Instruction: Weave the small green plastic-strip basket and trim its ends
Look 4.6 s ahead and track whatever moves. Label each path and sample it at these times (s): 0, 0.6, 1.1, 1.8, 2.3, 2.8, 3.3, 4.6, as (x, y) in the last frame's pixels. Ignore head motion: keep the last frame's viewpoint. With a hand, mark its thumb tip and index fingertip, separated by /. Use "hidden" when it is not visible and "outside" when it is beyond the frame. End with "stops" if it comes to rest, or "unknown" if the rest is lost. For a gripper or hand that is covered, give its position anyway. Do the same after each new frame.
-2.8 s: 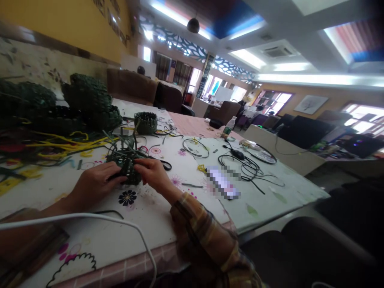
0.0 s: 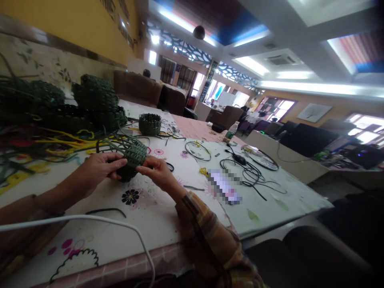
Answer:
small green woven basket with loose strip ends: (130, 158) (125, 157) (110, 145) (101, 139) (116, 146) (115, 147) (121, 152) (137, 173)
black scissors: (170, 167) (160, 164) (154, 162) (151, 163) (137, 174) (138, 175) (155, 160) (170, 168)
right hand: (132, 166)/(145, 173) (147, 159)/(148, 161) (162, 170)/(159, 161) (145, 172)/(143, 158) (125, 181)/(127, 166) (125, 174)/(132, 172) (155, 164)/(156, 159) (145, 166)/(146, 149)

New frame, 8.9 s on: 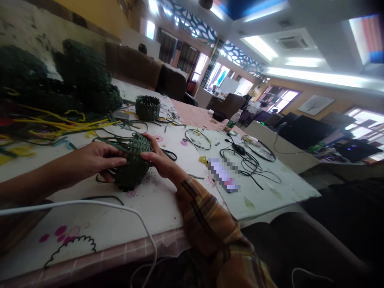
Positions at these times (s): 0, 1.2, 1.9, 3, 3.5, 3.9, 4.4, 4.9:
left hand: (131, 166)/(129, 164) (129, 166)/(124, 172) unknown
right hand: (139, 155)/(140, 136) (137, 156)/(139, 135) (137, 159)/(138, 136) (129, 163)/(136, 134) (131, 160)/(137, 134) (132, 157)/(136, 135) (130, 163)/(137, 133) (129, 168)/(134, 139)

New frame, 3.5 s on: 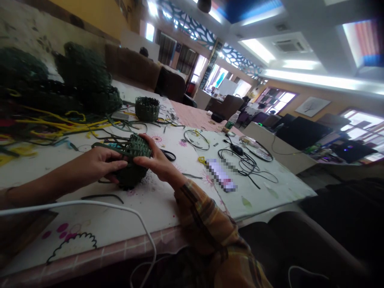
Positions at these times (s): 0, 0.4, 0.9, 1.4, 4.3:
left hand: (132, 170)/(129, 169) (135, 169)/(132, 172) (132, 164)/(129, 167) (132, 162)/(129, 166) (126, 160)/(121, 158)
right hand: (131, 159)/(137, 135) (132, 156)/(136, 135) (130, 162)/(137, 134) (129, 167)/(134, 139) (130, 163)/(137, 140)

